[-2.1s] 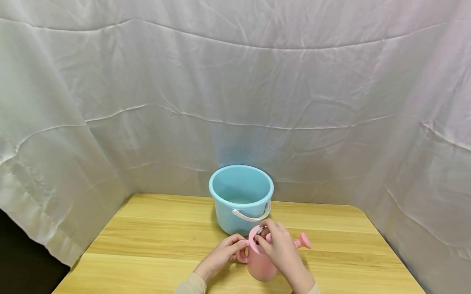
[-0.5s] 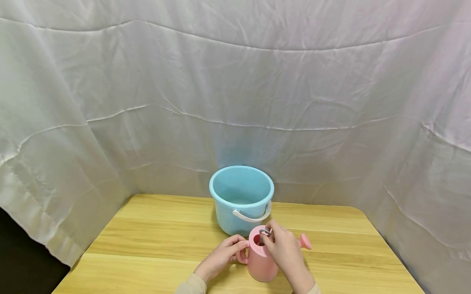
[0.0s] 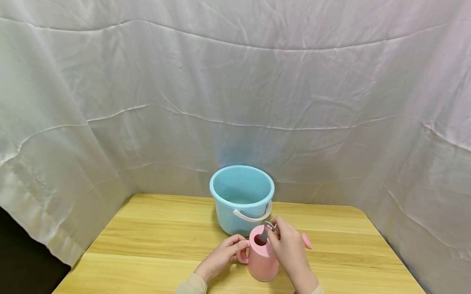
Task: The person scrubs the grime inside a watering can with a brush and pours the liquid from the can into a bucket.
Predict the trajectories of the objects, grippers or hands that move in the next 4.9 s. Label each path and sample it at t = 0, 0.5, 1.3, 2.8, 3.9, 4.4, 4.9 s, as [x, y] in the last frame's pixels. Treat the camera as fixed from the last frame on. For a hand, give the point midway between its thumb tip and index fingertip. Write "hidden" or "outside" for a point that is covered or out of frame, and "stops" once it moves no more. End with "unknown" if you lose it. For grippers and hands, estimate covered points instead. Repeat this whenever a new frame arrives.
right hand: [270, 227] [271, 228] [267, 234] [267, 234] [266, 240] [267, 236] [266, 232]

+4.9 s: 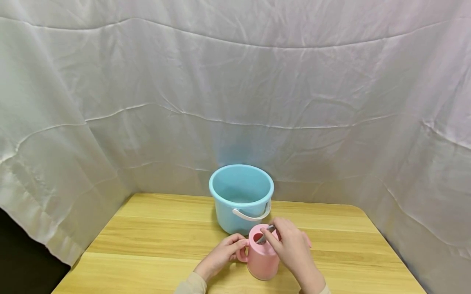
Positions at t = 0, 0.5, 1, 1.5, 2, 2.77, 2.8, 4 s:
small gray scrub brush: [266, 236] [262, 236] [260, 239] [261, 236] [260, 237] [256, 238] [256, 238] [260, 236]
right hand: [266, 231] [261, 238] [260, 236] [262, 232] [261, 233] [258, 237] [258, 237] [263, 229]

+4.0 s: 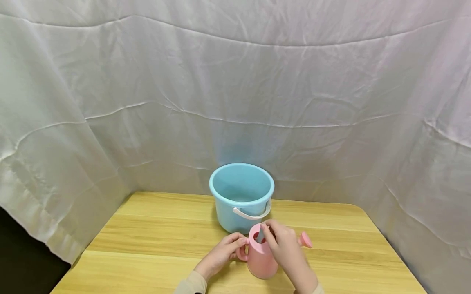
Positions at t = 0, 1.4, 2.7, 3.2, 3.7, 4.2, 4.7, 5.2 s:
right hand: [264, 228] [260, 228] [258, 238] [258, 231] [262, 227] [259, 236] [265, 234] [269, 229]

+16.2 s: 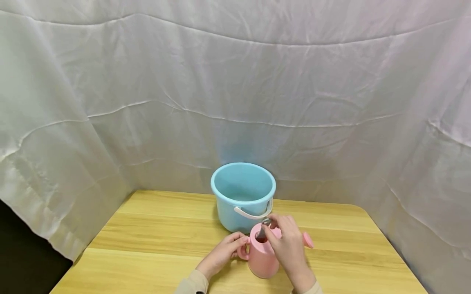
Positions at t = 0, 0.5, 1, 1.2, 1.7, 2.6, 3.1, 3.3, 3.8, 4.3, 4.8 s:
right hand: [267, 222] [267, 225] [268, 229] [269, 230] [270, 225] [267, 229] [264, 229] [265, 232] [265, 234] [270, 226] [266, 231]

